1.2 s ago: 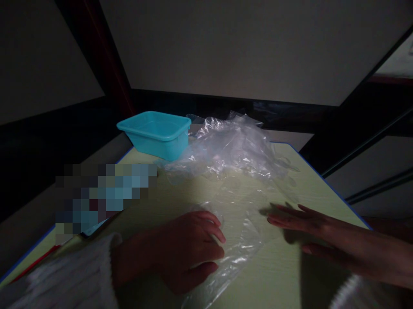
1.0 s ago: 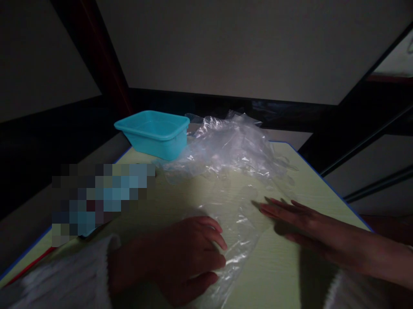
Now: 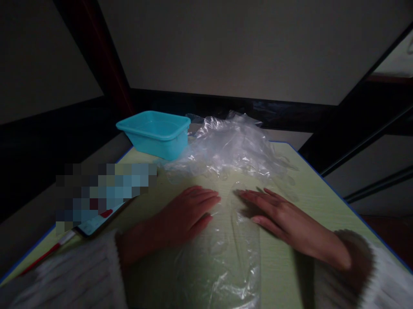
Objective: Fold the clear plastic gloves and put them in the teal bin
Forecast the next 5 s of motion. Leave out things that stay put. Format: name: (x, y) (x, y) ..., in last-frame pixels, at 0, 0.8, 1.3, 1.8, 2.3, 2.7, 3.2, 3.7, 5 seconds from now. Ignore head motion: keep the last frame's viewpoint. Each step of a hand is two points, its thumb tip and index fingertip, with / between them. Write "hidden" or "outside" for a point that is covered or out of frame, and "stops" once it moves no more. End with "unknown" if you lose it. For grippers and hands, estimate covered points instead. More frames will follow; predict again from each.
left hand: (211, 216)/(223, 203) (205, 202)/(211, 193) (221, 238)/(234, 226) (222, 241)/(235, 228) (225, 248)/(236, 233) (224, 245)/(236, 231) (216, 221)/(227, 207) (216, 233)/(225, 203) (210, 237)/(214, 195)
right hand: (251, 219)/(238, 195) (239, 203)/(229, 182) (250, 189)/(237, 182) (255, 188)/(244, 186) (236, 199)/(228, 184) (231, 195)/(224, 181) (234, 190)/(228, 176) (237, 210)/(228, 188) (235, 240)/(225, 198)

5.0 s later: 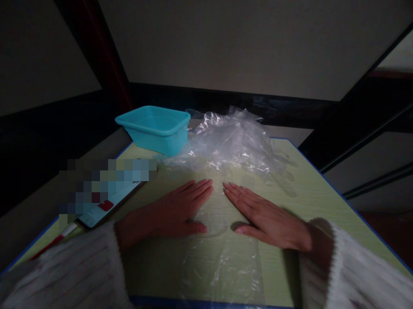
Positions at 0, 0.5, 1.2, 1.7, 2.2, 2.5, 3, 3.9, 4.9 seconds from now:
left hand: (209, 231)/(213, 190) (207, 222)/(214, 187) (208, 233)/(218, 198) (204, 238)/(216, 200) (210, 240)/(217, 197) (211, 240)/(219, 196) (210, 212)/(221, 197) (208, 231)/(221, 237) (204, 191)/(213, 222)
right hand: (234, 233)/(224, 193) (232, 238)/(221, 195) (233, 240)/(220, 197) (234, 261)/(212, 228) outside/(234, 278) outside (246, 306)/(256, 308) (256, 298)/outside (253, 219)/(257, 224)

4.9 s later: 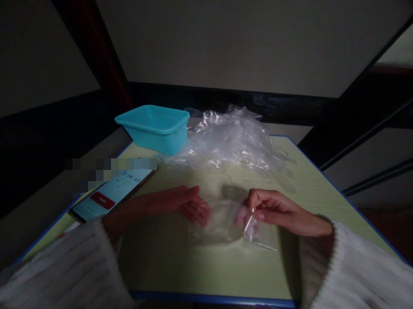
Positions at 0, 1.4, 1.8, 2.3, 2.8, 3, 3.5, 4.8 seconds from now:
clear plastic glove: (225, 223) (228, 207) (227, 207) (227, 207) stops
left hand: (204, 188)/(213, 218) (212, 213)/(211, 193) (209, 211)/(210, 185) (206, 211)/(210, 180) (206, 207)/(210, 175) (208, 209)/(211, 176) (205, 226)/(215, 179) (217, 228)/(232, 200)
right hand: (252, 214)/(256, 219) (244, 190)/(247, 176) (242, 190)/(247, 177) (242, 190)/(247, 177) (242, 188)/(247, 176) (243, 186)/(248, 174) stops

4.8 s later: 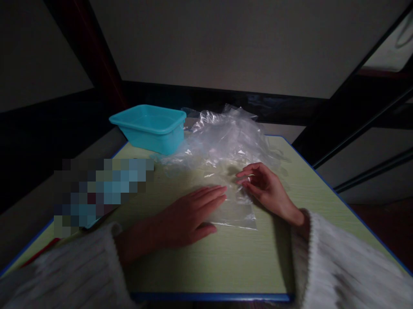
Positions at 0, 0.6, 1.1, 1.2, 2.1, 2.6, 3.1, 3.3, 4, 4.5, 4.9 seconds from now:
left hand: (214, 227)/(229, 199) (219, 255)/(232, 215) (218, 257)/(233, 219) (218, 257)/(233, 219) (224, 270)/(236, 218) (221, 270)/(235, 220) (212, 234)/(223, 200) (204, 229)/(215, 202) (205, 230)/(217, 203) (208, 231)/(216, 209) (206, 211)/(208, 210)
right hand: (242, 183)/(244, 173) (241, 181)/(247, 173) (247, 173)/(249, 170) (247, 173)/(250, 171) (237, 210)/(221, 187) (237, 236)/(221, 186) (246, 240)/(228, 205) (246, 238)/(242, 225) (246, 228)/(243, 229) (245, 221)/(247, 225) (250, 203)/(243, 205)

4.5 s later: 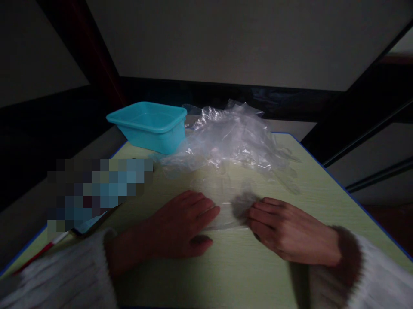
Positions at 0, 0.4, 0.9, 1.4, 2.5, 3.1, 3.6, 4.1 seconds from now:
clear plastic glove: (227, 209) (228, 205) (239, 203) (263, 255) (220, 208) (218, 211) stops
left hand: (210, 238)/(218, 214) (207, 216)/(210, 215) (206, 204)/(209, 208) (200, 232)/(204, 242) (201, 190)/(198, 194) (196, 189)/(197, 174) (194, 187)/(198, 181) (187, 181)/(192, 173)
right hand: (250, 228)/(252, 233) (257, 211)/(248, 211) (274, 198)/(270, 200) (316, 212)/(322, 220) (244, 187)/(248, 184) (250, 195)/(246, 192) (255, 210)/(263, 215) (250, 196)/(241, 188)

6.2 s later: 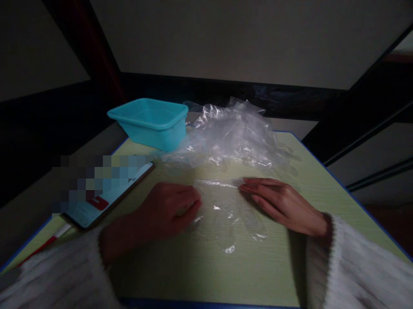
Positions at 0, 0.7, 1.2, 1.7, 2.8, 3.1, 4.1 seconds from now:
clear plastic glove: (221, 210) (224, 205) (226, 204) (225, 204) (216, 211) (203, 220) (201, 221)
left hand: (200, 203)/(201, 210) (198, 196)/(202, 186) (206, 215)/(212, 187) (203, 197)/(210, 180) (202, 186)/(205, 171) (203, 186)/(207, 170) (198, 177)/(201, 164)
right hand: (252, 198)/(237, 192) (244, 200)/(237, 177) (244, 203)/(239, 176) (244, 204)/(237, 176) (250, 213)/(238, 195) (248, 239)/(232, 218) (238, 235)/(209, 182)

